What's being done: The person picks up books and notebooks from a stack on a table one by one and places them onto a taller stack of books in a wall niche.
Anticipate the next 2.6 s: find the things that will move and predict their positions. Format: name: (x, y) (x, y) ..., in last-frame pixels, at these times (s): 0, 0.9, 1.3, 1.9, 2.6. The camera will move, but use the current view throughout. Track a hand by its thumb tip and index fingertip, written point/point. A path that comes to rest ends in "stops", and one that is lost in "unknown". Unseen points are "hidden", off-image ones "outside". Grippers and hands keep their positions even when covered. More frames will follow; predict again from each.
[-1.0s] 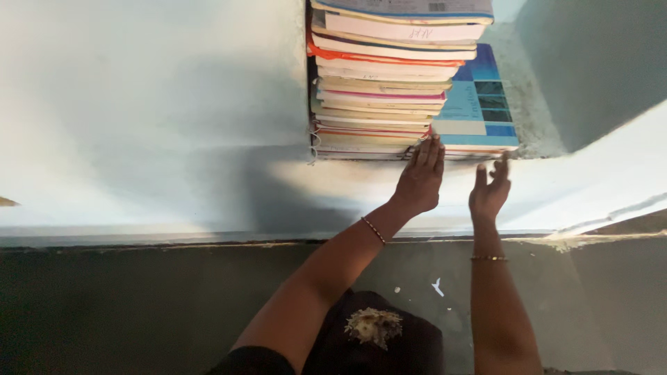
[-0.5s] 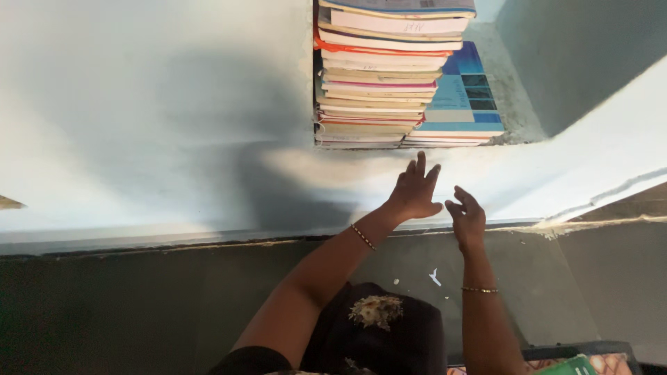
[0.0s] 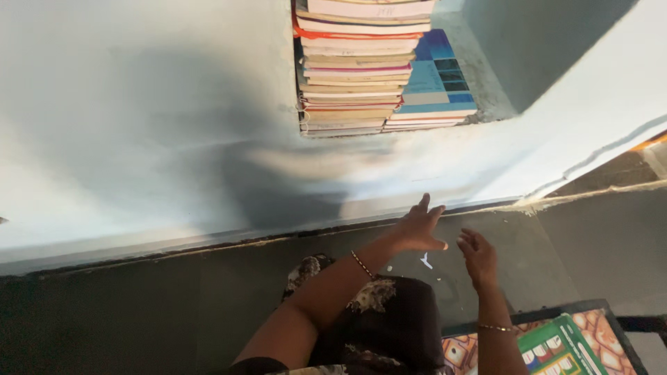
green book with picture grid cover: (558, 350) (558, 350) outside outside outside
left hand: (444, 250)/(442, 205) (459, 356)/(467, 316) outside/(459, 345) outside/(447, 358) (466, 357)/(466, 325)
right hand: (461, 241)/(463, 231) (492, 349)/(501, 337) outside outside outside

